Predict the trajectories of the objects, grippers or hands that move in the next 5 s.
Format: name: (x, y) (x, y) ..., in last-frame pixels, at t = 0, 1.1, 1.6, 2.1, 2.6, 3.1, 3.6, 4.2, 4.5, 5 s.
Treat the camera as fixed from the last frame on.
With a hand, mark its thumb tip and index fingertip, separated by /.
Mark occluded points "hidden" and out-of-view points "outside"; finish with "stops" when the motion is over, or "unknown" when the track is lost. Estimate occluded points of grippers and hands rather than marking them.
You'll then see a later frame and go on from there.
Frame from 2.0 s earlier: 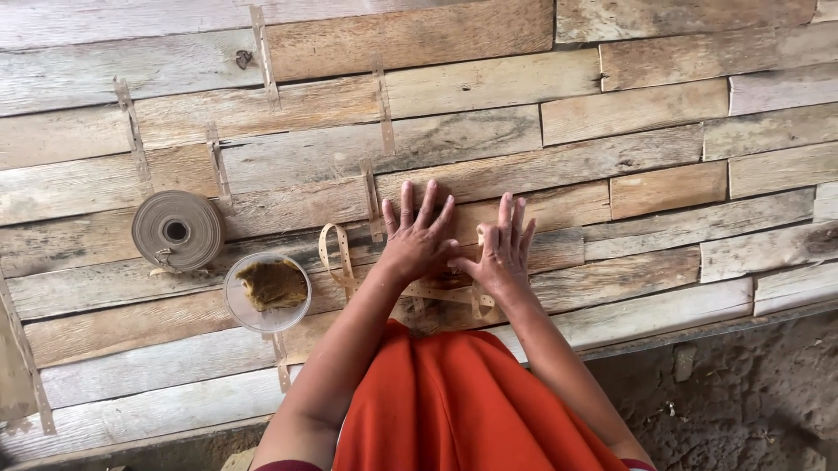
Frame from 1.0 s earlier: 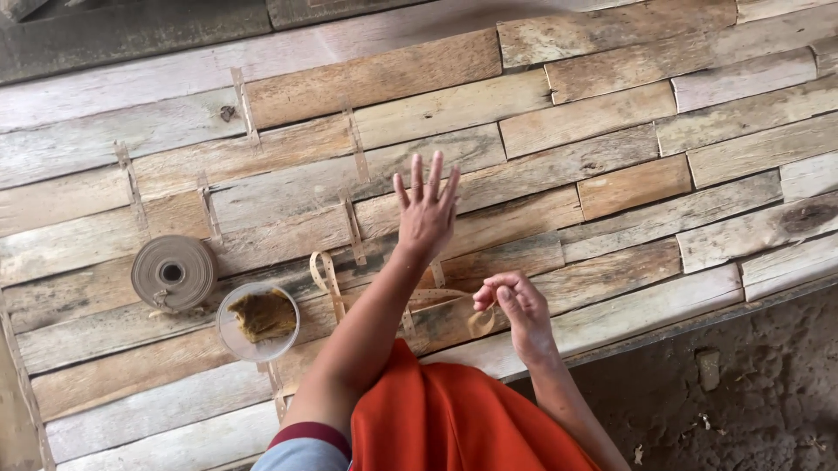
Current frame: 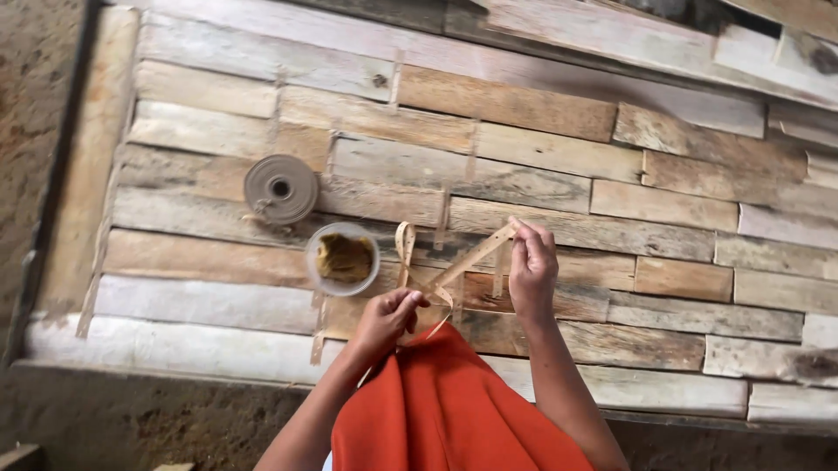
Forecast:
brown paper tape strip: (452, 272) (408, 181) (411, 186) (411, 181) (412, 179) (413, 178) (416, 183) (435, 189) (433, 186) (434, 181)
left hand: (418, 293)/(428, 304) (402, 208)/(411, 211) (404, 214)/(416, 217) (404, 212)/(417, 212) (405, 209)/(417, 210) (406, 208)/(419, 208) (415, 212)/(427, 211) (426, 221)/(431, 214) stops
right hand: (520, 236)/(512, 221) (450, 161)/(455, 137) (434, 165)/(447, 135) (433, 152)/(449, 121) (432, 149)/(448, 120) (442, 146)/(455, 118) (467, 200)/(459, 191) (444, 218)/(456, 190) (466, 201)/(468, 173) (441, 214)/(464, 180)

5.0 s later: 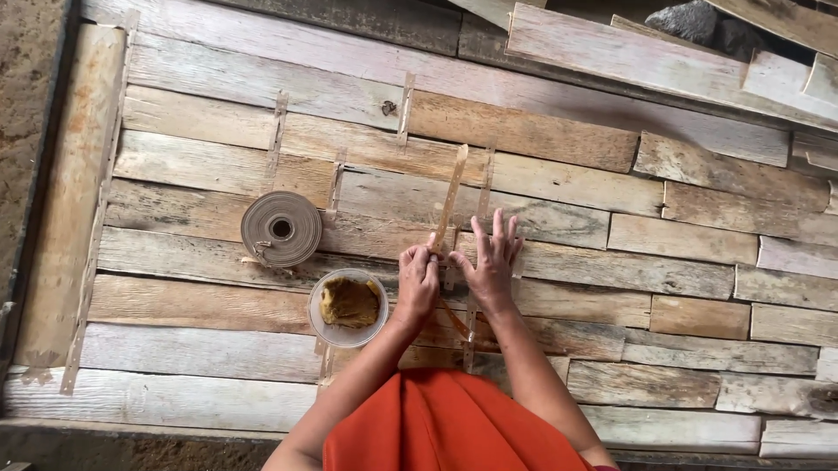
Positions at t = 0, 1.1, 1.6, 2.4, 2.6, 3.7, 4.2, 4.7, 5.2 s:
brown paper tape strip: (443, 222) (423, 295) (359, 286) (316, 375) outside (548, 345) (589, 333) (646, 289) (618, 262)
left hand: (434, 261)/(438, 262) (386, 353)/(400, 356) (337, 332)/(348, 342) (280, 450)/(305, 470) outside (556, 367)/(554, 342) (591, 301)/(592, 289) (657, 275)/(652, 268) (617, 208)/(612, 205)
right hand: (449, 253)/(473, 218) (429, 278)/(418, 270) (344, 355)/(318, 330) (344, 354)/(336, 311) (340, 364)/(325, 315) (560, 385)/(558, 332) (617, 360)/(604, 353) (640, 289)/(637, 289) (622, 264)/(614, 271)

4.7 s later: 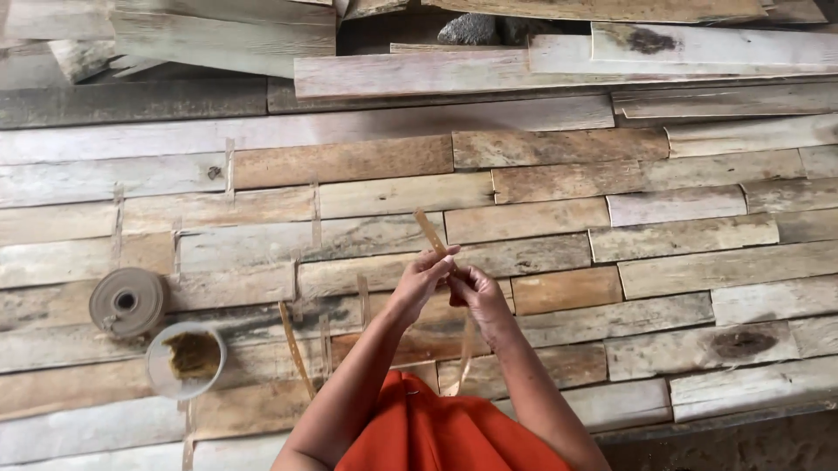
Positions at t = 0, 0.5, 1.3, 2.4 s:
brown paper tape strip: (454, 275) (450, 255) (450, 250) (442, 297)
left hand: (455, 259)/(462, 253) (440, 205)/(439, 203) (443, 203)/(437, 199) (432, 285)/(446, 293)
right hand: (447, 277)/(448, 277) (450, 256)/(445, 264) (448, 247)/(444, 259) (438, 307)/(437, 307)

